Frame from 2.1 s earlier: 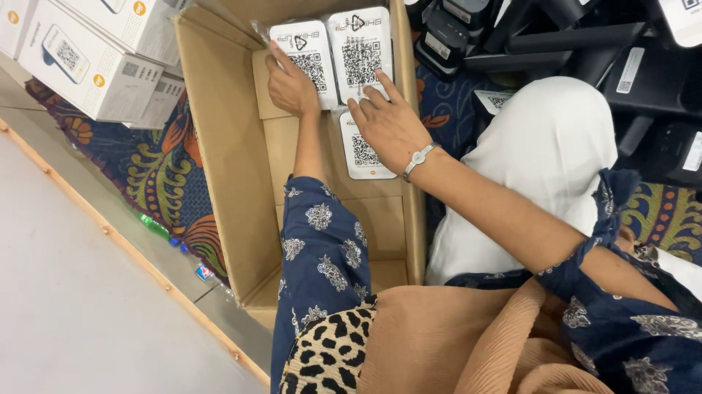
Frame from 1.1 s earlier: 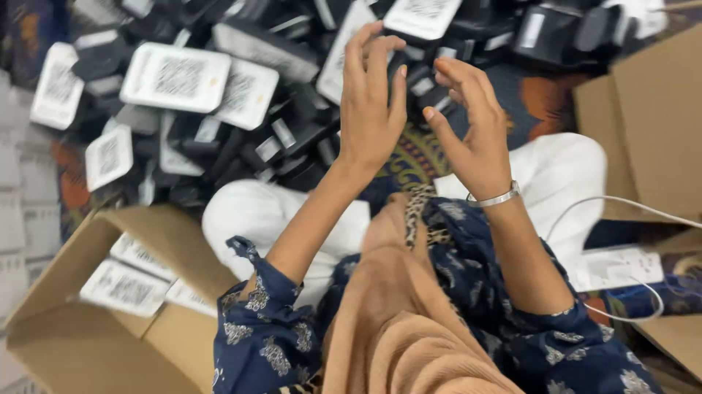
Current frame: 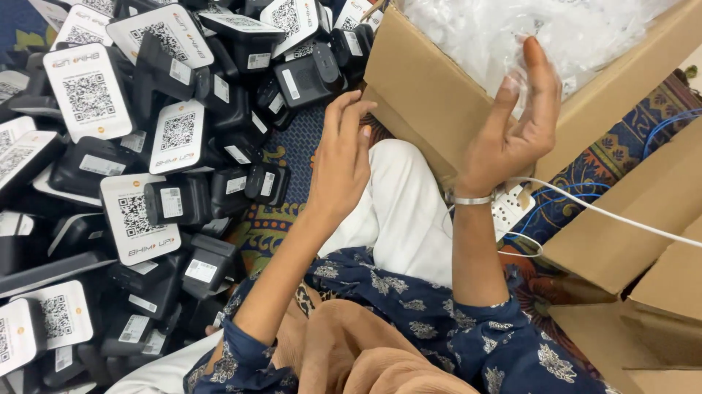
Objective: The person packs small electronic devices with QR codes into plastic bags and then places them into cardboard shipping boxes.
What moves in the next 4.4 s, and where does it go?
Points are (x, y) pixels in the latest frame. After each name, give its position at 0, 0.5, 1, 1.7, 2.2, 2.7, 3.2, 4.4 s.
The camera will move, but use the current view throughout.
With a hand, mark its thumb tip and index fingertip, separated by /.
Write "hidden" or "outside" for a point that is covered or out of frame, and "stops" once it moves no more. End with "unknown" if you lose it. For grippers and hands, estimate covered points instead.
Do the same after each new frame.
clear plastic bag: (524, 77) (282, 169) (247, 194) (258, 198) (237, 187) (270, 211) (282, 189) (264, 214)
left hand: (366, 129)/(372, 104) (243, 174)/(269, 164) (202, 205)/(234, 188) (216, 213)/(217, 202) (210, 221)/(201, 198) (247, 226)/(247, 205) (209, 222)/(219, 199) (175, 212)/(196, 205)
right hand: (506, 76)/(526, 44) (337, 171)/(328, 151) (329, 185)/(319, 194) (344, 193)/(350, 189) (298, 189)/(298, 184) (312, 199)/(306, 188) (359, 145)/(359, 146) (322, 194)/(289, 194)

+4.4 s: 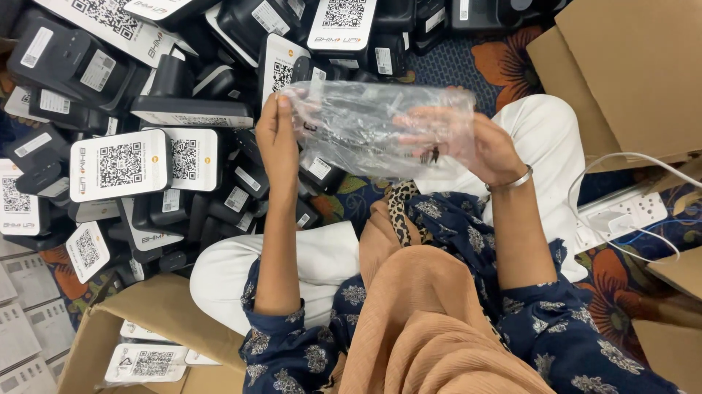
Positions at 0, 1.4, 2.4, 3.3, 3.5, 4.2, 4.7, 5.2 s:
QR code payment device, white face and black body: hidden hidden (394, 121) (413, 158) (395, 151) (390, 166) (402, 173) (424, 169)
clear plastic bag: (378, 128) (335, 132) (320, 121) (314, 118) (308, 117) (295, 109) (289, 110) (288, 112)
left hand: (284, 98)/(302, 98) (266, 100)/(226, 92) (378, 160)/(378, 155) (366, 151)/(373, 129) (363, 150)/(373, 125) (334, 132)/(346, 100) (337, 132)/(343, 94) (334, 143)/(349, 98)
right hand: (461, 122)/(418, 113) (407, 151)/(401, 102) (387, 132)/(406, 94) (407, 168)/(421, 150) (404, 156)/(412, 137) (406, 191)/(396, 149) (415, 173)/(404, 157) (432, 139)/(432, 130)

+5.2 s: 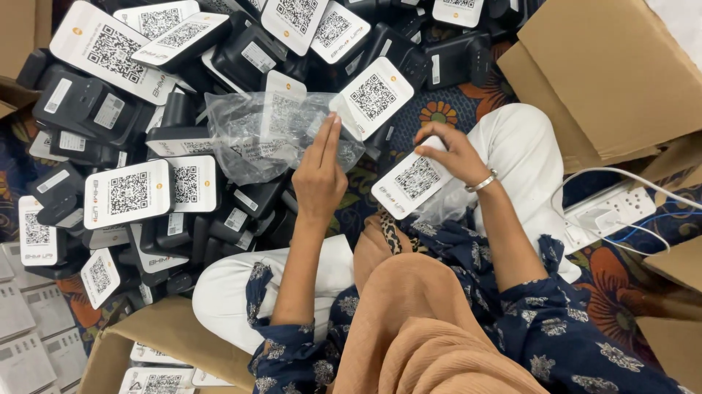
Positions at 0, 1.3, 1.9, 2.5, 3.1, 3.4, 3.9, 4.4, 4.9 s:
QR code payment device, white face and black body: (412, 180) (375, 164) (351, 186) (369, 190) (386, 194) (384, 189) (386, 192) (397, 196) (388, 199)
clear plastic bag: (280, 131) (319, 166) (358, 184) (424, 164) (384, 174) (384, 164) (385, 173) (398, 183) (392, 190)
left hand: (325, 158)/(335, 116) (390, 162)/(411, 107) (444, 183)/(483, 154) (390, 183)/(421, 150) (358, 193)/(365, 174) (346, 166)/(337, 161) (367, 163)/(354, 153) (399, 179)/(389, 168) (392, 184)/(375, 173)
right hand: (418, 151)/(417, 143) (411, 158)/(399, 140) (399, 191)/(385, 170) (394, 184)/(384, 179) (413, 168)/(407, 164) (427, 142)/(425, 137) (397, 172)/(392, 146) (405, 164)/(407, 151) (413, 148)/(412, 141)

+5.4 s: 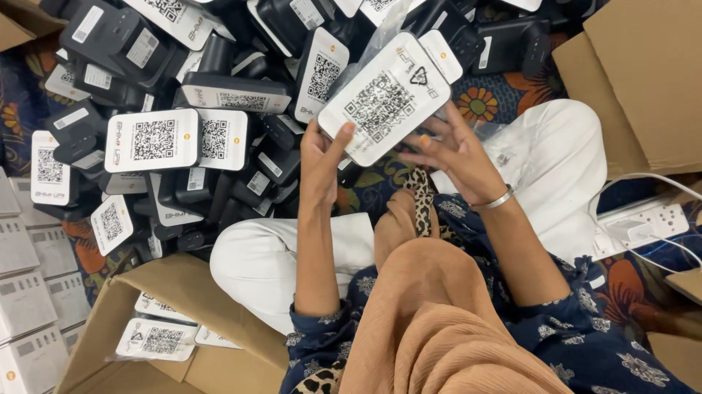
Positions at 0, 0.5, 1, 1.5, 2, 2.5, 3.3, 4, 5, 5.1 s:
QR code payment device, white face and black body: (382, 101) (328, 137) (76, 380) (203, 363) (202, 365) (247, 350) stops
clear plastic bag: (382, 93) (325, 130) (64, 381) (197, 365) (196, 367) (242, 351) stops
clear plastic bag: (499, 151) (499, 151) (499, 151) (499, 151) (499, 151) (499, 151) (456, 140) (457, 122) (436, 124) (445, 134)
left hand: (344, 122)/(341, 109) (325, 161)/(282, 127) (89, 361)/(128, 330) (190, 392)/(210, 376) (190, 384)/(197, 378) (159, 245)/(152, 236) (419, 118)/(411, 99) (419, 114)/(400, 108) (362, 83)/(367, 76) (381, 88)/(385, 83)
right hand: (426, 135)/(432, 89) (372, 153)/(377, 104) (166, 355)/(115, 332) (234, 349)/(217, 340) (265, 338)/(242, 328) (277, 255)/(254, 246) (472, 143)/(474, 127) (456, 130)/(437, 122) (518, 105)/(468, 86) (492, 148)/(441, 106)

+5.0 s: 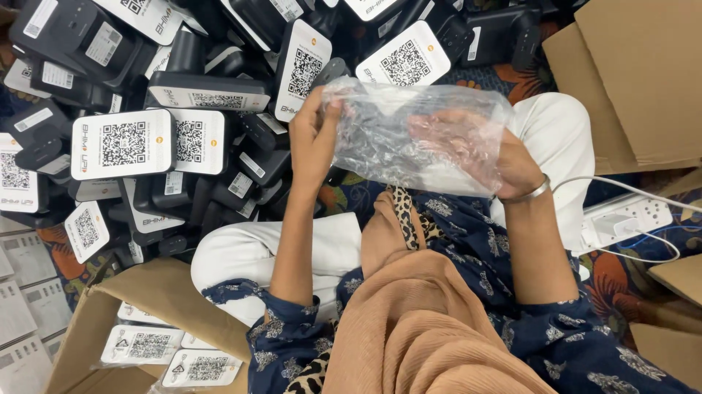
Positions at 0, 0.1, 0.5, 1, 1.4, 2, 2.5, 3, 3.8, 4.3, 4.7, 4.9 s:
QR code payment device, white face and black body: (404, 65) (404, 65) (404, 65) (404, 65) (404, 65) (404, 65) (410, 87) (478, 82) (530, 107) (488, 131) (440, 121) (404, 166)
clear plastic bag: (415, 137) (423, 147) (406, 184) (395, 154) (347, 143) (342, 131) (329, 132) (341, 132) (355, 131) (412, 138) (397, 134) (395, 166)
left hand: (338, 99)/(344, 91) (357, 105)/(362, 98) (381, 119)/(379, 124) (327, 102)/(323, 97) (259, 97)/(243, 94) (397, 159)/(391, 124) (377, 149)/(382, 131) (381, 155)/(388, 121) (394, 154)/(410, 114) (409, 168)/(412, 111) (409, 169)/(415, 111) (415, 171)/(418, 112)
right hand: (483, 127)/(439, 106) (458, 168)/(412, 125) (388, 206)/(360, 174) (417, 197)/(410, 104) (411, 192)/(416, 104) (401, 177)/(424, 108) (422, 95)/(426, 94) (499, 80)/(485, 71) (585, 104)/(544, 84) (533, 107)/(498, 93) (478, 122)/(476, 98) (433, 170)/(434, 147)

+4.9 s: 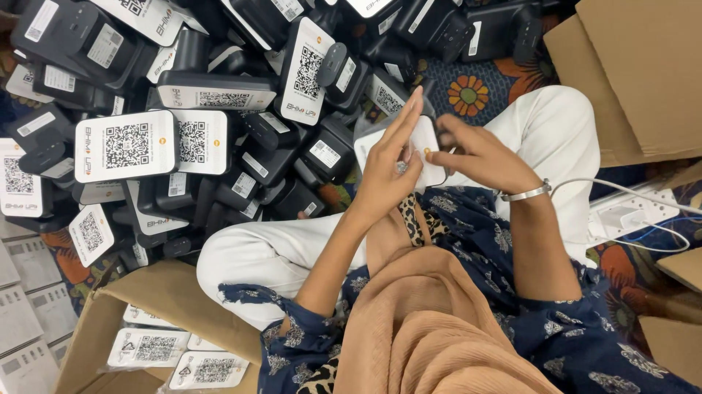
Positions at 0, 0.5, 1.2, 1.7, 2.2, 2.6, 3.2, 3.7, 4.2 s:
QR code payment device, white face and black body: (404, 153) (393, 157) (405, 171) (412, 179) (414, 167) (414, 170) (407, 168) (411, 176) (431, 171)
clear plastic bag: (393, 151) (399, 157) (412, 152) (410, 165) (402, 149) (406, 152) (401, 137) (405, 161) (424, 166)
left hand: (415, 158)/(420, 95) (440, 168)/(442, 111) (417, 135)/(399, 93) (378, 164)/(389, 125) (391, 163)/(369, 154) (402, 147)/(387, 124) (342, 126)/(318, 112) (392, 139)/(388, 123) (437, 167)/(427, 142)
right hand: (433, 157)/(435, 132) (440, 163)/(430, 136) (432, 151)/(411, 136) (436, 205)/(396, 175) (440, 138)/(430, 132) (423, 153)/(416, 145) (458, 109)/(479, 86) (410, 152)/(401, 135) (419, 142)/(414, 142)

